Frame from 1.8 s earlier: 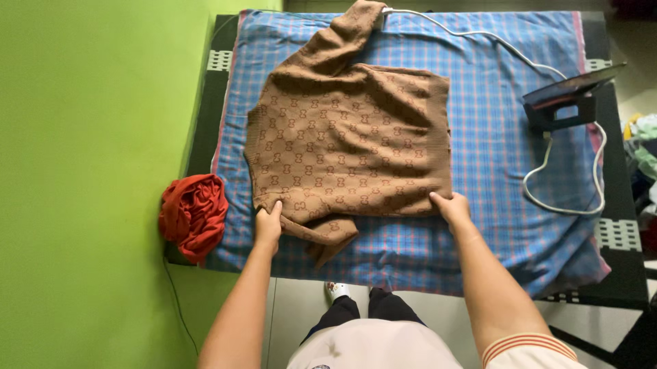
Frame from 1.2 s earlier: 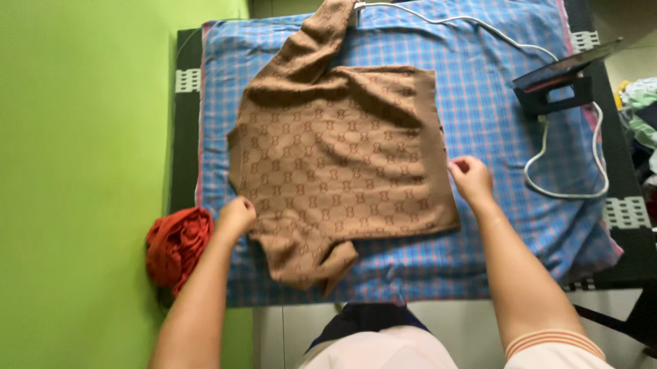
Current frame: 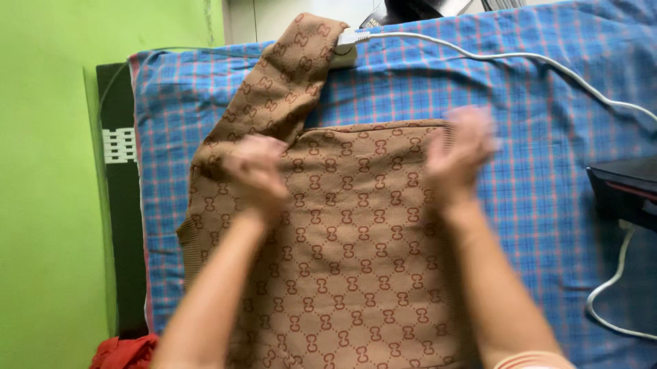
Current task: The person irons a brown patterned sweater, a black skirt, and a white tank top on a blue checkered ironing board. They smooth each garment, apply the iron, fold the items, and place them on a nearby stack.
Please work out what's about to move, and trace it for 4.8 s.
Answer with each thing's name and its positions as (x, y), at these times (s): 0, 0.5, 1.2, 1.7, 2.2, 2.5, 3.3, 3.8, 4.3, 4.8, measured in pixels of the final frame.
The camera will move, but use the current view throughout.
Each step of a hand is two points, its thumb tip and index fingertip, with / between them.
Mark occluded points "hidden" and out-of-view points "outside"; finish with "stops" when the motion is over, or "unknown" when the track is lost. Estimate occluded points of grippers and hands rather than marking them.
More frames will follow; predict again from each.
brown patterned sweater: (328, 241) (365, 257) (365, 257) (365, 257) (365, 249) (358, 264) (364, 270) stops
black iron with white cord: (626, 192) (626, 192) outside (411, 305) (337, 324) (447, 323) (545, 343) (463, 265) (541, 225) (576, 206)
left hand: (277, 154)/(280, 142) (369, 189)/(363, 153) (508, 262)/(500, 220) (289, 290)/(269, 267) (252, 316)/(244, 320) (253, 324)/(236, 316) (336, 315)/(329, 283) (402, 276)/(389, 246) stops
right hand: (434, 139)/(440, 131) (467, 167)/(496, 140) outside (409, 298)/(420, 289) (331, 325)/(340, 305) (436, 316)/(460, 307) (542, 329)/(573, 333) (449, 264)/(469, 252) (535, 214)/(557, 207) (578, 207)/(614, 195)

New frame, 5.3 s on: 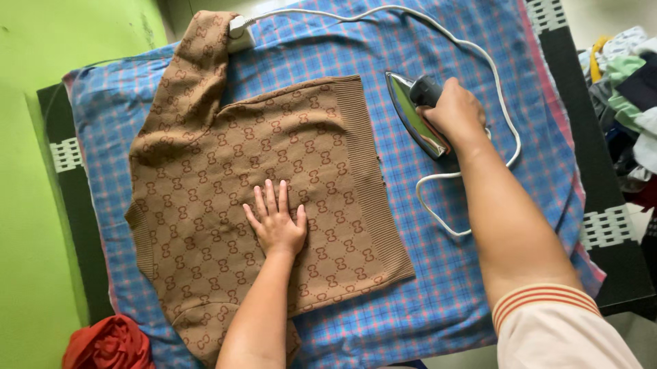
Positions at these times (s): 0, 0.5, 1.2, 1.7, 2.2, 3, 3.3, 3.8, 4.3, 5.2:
brown patterned sweater: (262, 205) (262, 205) (262, 205) (259, 202) (253, 204) (256, 151) (258, 154) (256, 154) (260, 160) (237, 162)
black iron with white cord: (421, 113) (441, 67) stops
left hand: (302, 208)/(281, 182) (301, 208)/(282, 181) (291, 254)/(276, 229) (234, 314)/(242, 311) (221, 320)/(228, 315) (156, 214)/(142, 218) (162, 230)/(163, 235) (166, 223)/(169, 228) (179, 248)/(167, 255) (233, 192)/(215, 169)
right hand: (417, 113)/(447, 95) (443, 81)/(456, 65) (409, 167)/(424, 155) (299, 297)/(291, 284) (341, 266)/(332, 256) (359, 138)/(367, 137) (360, 138)/(370, 140) (370, 156)/(385, 148) (383, 175)/(402, 163) (256, 81)/(258, 87)

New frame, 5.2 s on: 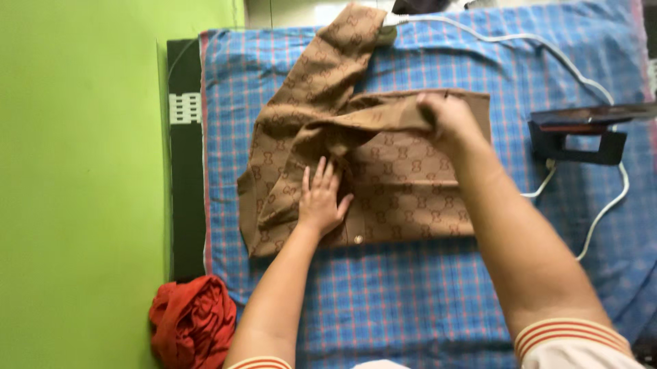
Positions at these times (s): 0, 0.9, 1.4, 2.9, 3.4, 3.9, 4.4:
brown patterned sweater: (364, 169) (374, 165) (378, 167) (375, 164) (377, 164) (372, 190) (375, 194)
left hand: (351, 197)/(338, 170) (288, 212)/(291, 184) (322, 234)/(318, 222) (319, 41)/(310, 44) (288, 84)/(294, 73) (307, 248)/(311, 240) (298, 231)/(299, 229)
right hand: (425, 99)/(419, 104) (498, 175)/(492, 172) (504, 171)/(520, 156) (452, 87)/(454, 71) (474, 103)/(474, 95) (473, 185)/(472, 178) (480, 190)/(477, 182)

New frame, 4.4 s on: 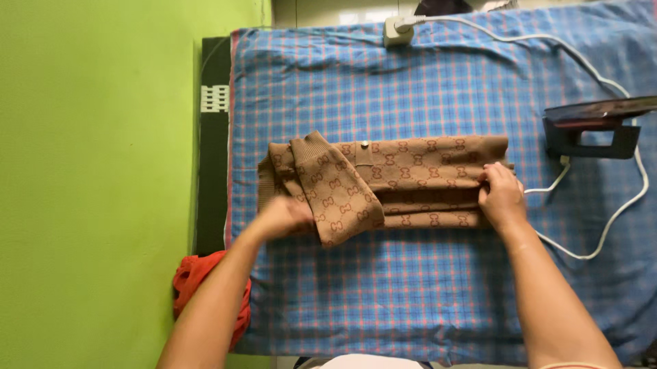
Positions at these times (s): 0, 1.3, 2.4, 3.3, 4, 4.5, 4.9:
black iron with white cord: (595, 127) (595, 127) (595, 127) (595, 127) (429, 168) (473, 165) (472, 164)
left hand: (307, 218)/(309, 217) (273, 169)/(272, 159) (319, 170)/(313, 166) (399, 189)/(396, 150) (383, 173)/(369, 142) stops
right hand: (484, 185)/(482, 177) (306, 168)/(311, 158) (506, 186)/(531, 181) (578, 155)/(600, 170) (425, 154)/(434, 150) (468, 149)/(488, 149) (472, 149)/(496, 147)

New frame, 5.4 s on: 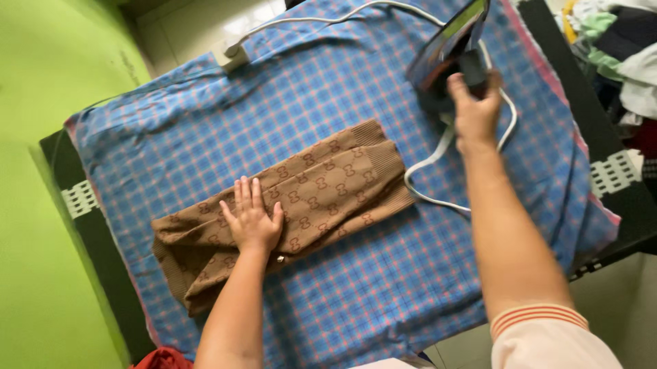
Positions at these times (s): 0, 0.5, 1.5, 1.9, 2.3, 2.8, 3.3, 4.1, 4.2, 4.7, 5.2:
brown patterned sweater: (282, 213) (282, 213) (244, 230) (220, 244) (217, 249) (221, 245) (226, 237) (250, 190) (273, 199) (279, 206) (280, 206)
black iron with white cord: (450, 59) (432, 74) stops
left hand: (278, 205)/(254, 181) (280, 203)/(256, 177) (284, 228)/(273, 207) (133, 277)/(169, 255) (177, 273)/(152, 265) (207, 241)/(170, 222) (207, 239)/(172, 225) (198, 187)/(225, 172) (222, 194)/(240, 191) (272, 244)/(272, 250) (260, 248)/(270, 255)
right hand: (454, 79)/(467, 75) (388, 148)/(408, 131) (248, 190)/(253, 169) (154, 268)/(173, 251) (217, 223)/(205, 212) (236, 223)/(231, 198) (259, 209)/(272, 188) (260, 265)/(252, 263) (290, 273)/(278, 270) (290, 225)/(284, 198) (290, 217)/(289, 193)

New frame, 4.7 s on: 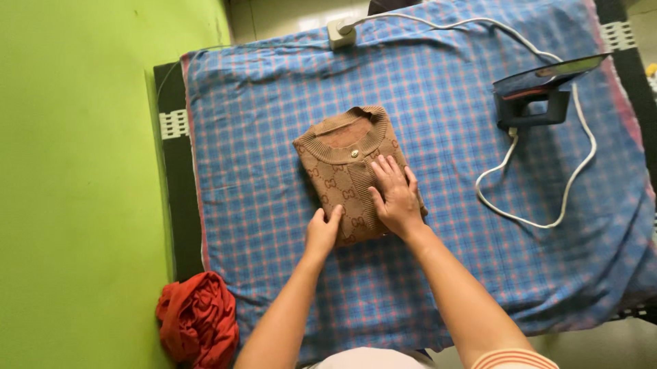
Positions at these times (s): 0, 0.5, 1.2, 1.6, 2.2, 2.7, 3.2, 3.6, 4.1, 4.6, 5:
brown patterned sweater: (357, 174) (354, 177) (366, 193) (425, 262) outside outside outside outside outside outside outside
left hand: (339, 207)/(332, 215) (323, 211)/(326, 221) (344, 227)/(345, 225) (385, 272)/(391, 264) outside outside outside outside outside outside outside
right hand: (370, 190)/(374, 164) (370, 185)/(372, 164) (396, 198)/(395, 195) (460, 249)/(448, 246) outside outside outside outside outside outside outside

